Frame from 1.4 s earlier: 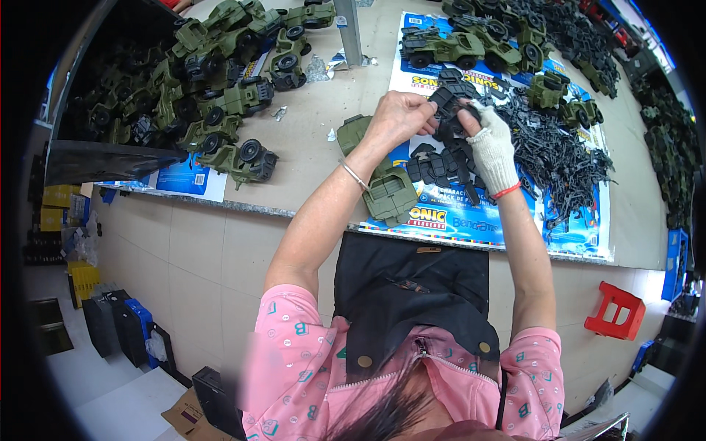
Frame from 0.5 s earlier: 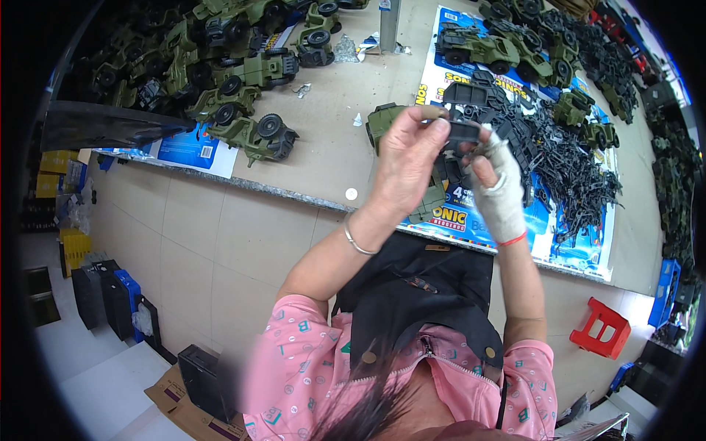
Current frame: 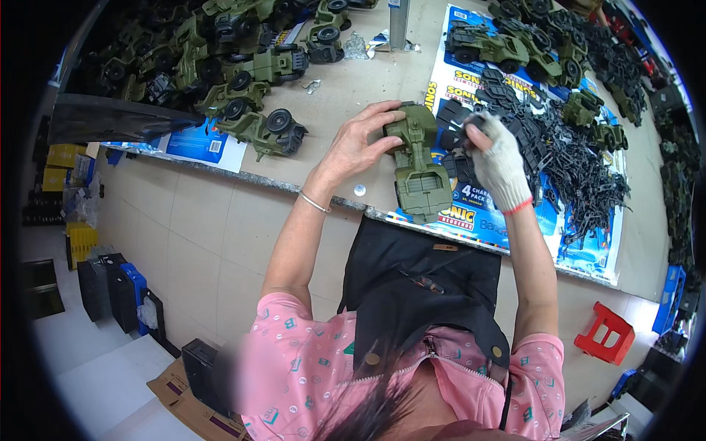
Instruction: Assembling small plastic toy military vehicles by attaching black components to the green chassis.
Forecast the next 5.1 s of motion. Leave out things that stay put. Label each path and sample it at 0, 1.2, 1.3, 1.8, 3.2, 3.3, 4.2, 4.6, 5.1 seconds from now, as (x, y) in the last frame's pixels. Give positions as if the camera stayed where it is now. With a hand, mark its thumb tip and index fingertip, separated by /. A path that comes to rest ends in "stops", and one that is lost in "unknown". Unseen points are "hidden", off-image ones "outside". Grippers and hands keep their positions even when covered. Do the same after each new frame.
green toy jeep: (417, 161) (408, 171) (410, 172) (405, 173) (437, 178) (438, 178) (459, 158) (525, 59) (525, 59)
black plastic seat piece: (461, 127) (407, 115) (408, 115) (405, 122) (417, 128) (417, 128) (430, 114) hidden hidden
thin black plastic frame part: hidden hidden hidden hidden (427, 150) (428, 150) (453, 119) hidden hidden
left hand: (391, 138)/(395, 112) (396, 153)/(377, 109) (397, 153)/(378, 109) (387, 155)/(395, 116) (411, 166)/(403, 127) (411, 166)/(403, 128) (439, 149)/(415, 110) (511, 78)/(488, 29) (294, 152)/(268, 110)
right hand: (467, 125)/(463, 119) (422, 131)/(430, 124) (424, 128)/(432, 122) (528, 169)/(520, 161) (428, 144)/(433, 145) (429, 145)/(434, 147) (480, 96)/(477, 59) (569, 166)/(563, 160) (496, 161)/(498, 158)

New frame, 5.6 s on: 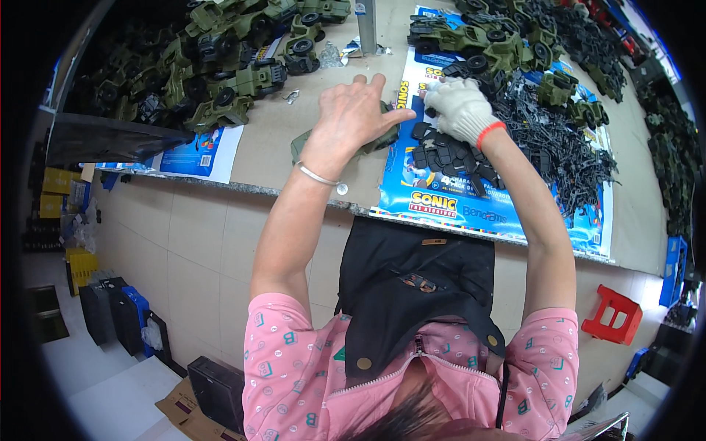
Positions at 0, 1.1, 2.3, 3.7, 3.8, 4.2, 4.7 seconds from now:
green toy jeep: (351, 135) (351, 124) (385, 165) (399, 168) (401, 179) (419, 171) (422, 170)
black plastic seat piece: (432, 108) (439, 152) (387, 112) (386, 121) (384, 132) (393, 131) (392, 132)
thin black plastic frame part: hidden hidden hidden hidden (527, 174) (444, 148) (411, 144)
left hand: (404, 115)/(372, 88) (363, 153)/(359, 113) (370, 147)/(369, 119) (375, 152)/(371, 117) (379, 164)/(370, 128) (394, 166)/(378, 133) (402, 169)/(380, 134)
right hand: (441, 114)/(434, 107) (429, 165)/(426, 157) (398, 119)/(410, 122) (525, 186)/(534, 175) (526, 193)/(533, 173) (456, 143)/(450, 138) (414, 138)/(422, 129)

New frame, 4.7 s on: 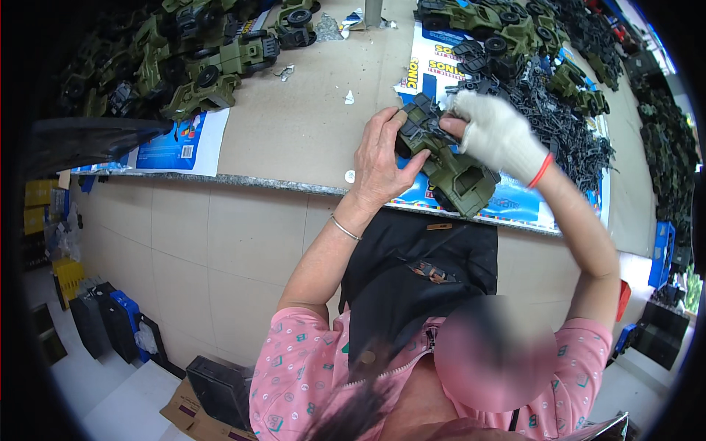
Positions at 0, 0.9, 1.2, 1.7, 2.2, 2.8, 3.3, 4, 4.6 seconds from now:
green toy jeep: (445, 157) (460, 178) (456, 148) (475, 16) stops
green toy jeep: (202, 94) (202, 94) (202, 94) (202, 94) (222, 98) (248, 118) (396, 90) (394, 99) (429, 166)
black plastic seat piece: hidden hidden hidden hidden hidden hidden (494, 105) (489, 147) (457, 107)
left hand: (422, 154)/(403, 115) (434, 159)/(413, 123) (440, 142)/(412, 95) (423, 40)/(403, 5) (233, 121)/(238, 80) (268, 177)/(286, 165) (411, 181)/(442, 163) (400, 160)/(404, 117) (419, 139)/(420, 110)
right hand: (442, 123)/(448, 113) (400, 137)/(387, 115) (442, 81)/(440, 47) (535, 183)/(538, 166) (474, 181)/(476, 169) (460, 111)/(467, 102) (491, 107)/(497, 101) (498, 148)/(488, 143) (464, 120)/(460, 120)

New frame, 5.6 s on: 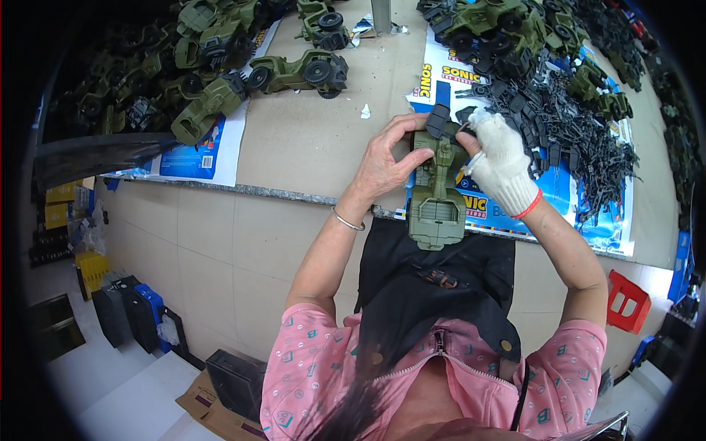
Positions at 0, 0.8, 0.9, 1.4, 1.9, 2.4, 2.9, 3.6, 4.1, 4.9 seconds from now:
green toy jeep: (438, 182) (421, 180) (426, 178) (466, 175) (466, 173) (480, 204) (479, 195) (489, 34) stops
green toy jeep: (296, 73) (296, 73) (296, 73) (296, 73) (296, 73) (296, 73) (296, 73) (296, 73) (325, 90) (340, 125)
black plastic seat piece: (443, 121) (425, 125) (431, 122) (444, 127) (440, 128) hidden hidden hidden hidden hidden
black plastic seat piece: hidden hidden hidden hidden hidden hidden hidden hidden (507, 178) (523, 135)
thin black plastic frame part: hidden hidden (584, 215) (549, 185) (463, 142) hidden hidden hidden hidden hidden
left hand: (430, 155)/(423, 127) (403, 168)/(419, 122) (406, 159)/(416, 115) (442, 168)/(429, 129) (445, 170)/(425, 131) (447, 184)/(440, 151) (442, 174)/(425, 129) (370, 44)/(341, 6) (312, 106)/(324, 92) (512, 138)/(510, 127)
right hand: (460, 135)/(468, 124) (541, 211)/(540, 197) (579, 225)/(582, 217) (548, 200)/(554, 183) (469, 156)/(478, 145) (416, 169)/(412, 130) (410, 180)/(397, 124) (554, 186)/(557, 183) (508, 203)/(511, 180) (532, 156)/(540, 135)

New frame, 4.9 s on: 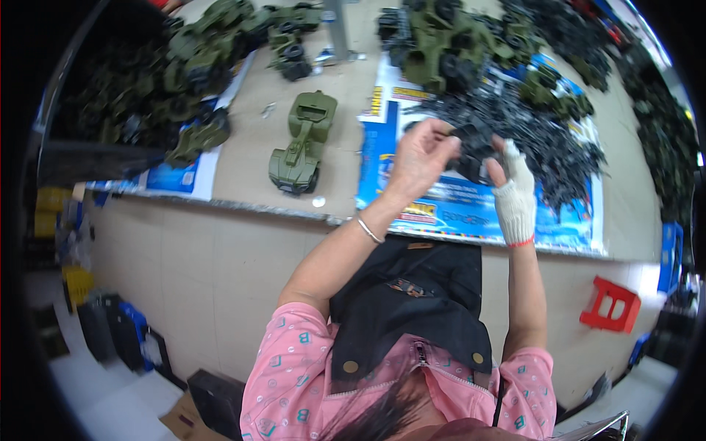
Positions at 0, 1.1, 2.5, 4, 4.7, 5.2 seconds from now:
green toy jeep: (303, 141) (367, 193) (387, 191) (405, 196) (421, 181) (426, 205)
black plastic seat piece: (472, 143) (436, 180) (383, 143) (388, 148) (393, 141) hidden
thin black plastic frame part: hidden hidden hidden (535, 123) (415, 156) hidden
left hand: (459, 146)/(459, 136) (323, 195)/(330, 160) (375, 185)/(368, 141) (383, 187)/(372, 146) (401, 181)/(379, 142) (408, 190)/(388, 150)
right hand: (483, 162)/(492, 143) (440, 179)/(435, 174) (395, 151)/(405, 141) (541, 136)/(541, 129) (416, 158)/(430, 177) (372, 172)/(374, 146)

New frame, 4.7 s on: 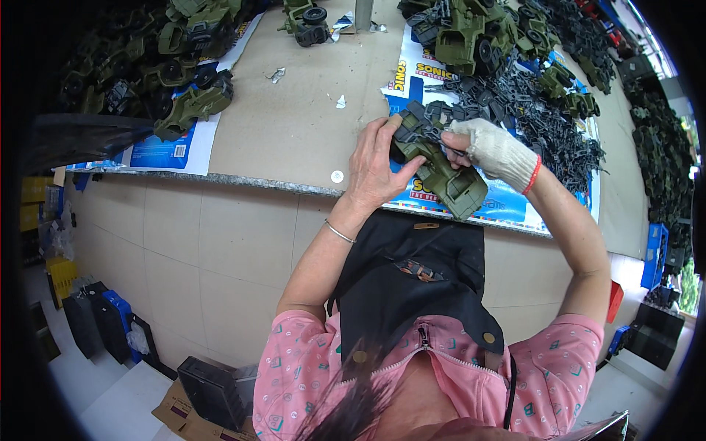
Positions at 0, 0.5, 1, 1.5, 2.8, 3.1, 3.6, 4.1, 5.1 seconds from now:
green toy jeep: (438, 161) (448, 186) (450, 197) (450, 168) outside outside hidden hidden hidden
green toy jeep: (195, 105) (195, 105) (195, 105) (195, 105) (195, 105) (195, 105) (195, 105) (193, 104) (348, 109)
left hand: (415, 160)/(397, 118) (424, 169)/(406, 127) (428, 179)/(406, 140) (433, 142)/(404, 133) (368, 161)/(363, 152) (364, 178)/(360, 171) (380, 159)/(373, 153) (212, 115)/(193, 78) (394, 162)/(374, 115)
right hand: (439, 137)/(450, 157) (393, 150)/(393, 122) (403, 156)/(410, 145) (495, 169)/(491, 135) outside outside outside (481, 205)/(481, 189) (471, 126)/(468, 102)

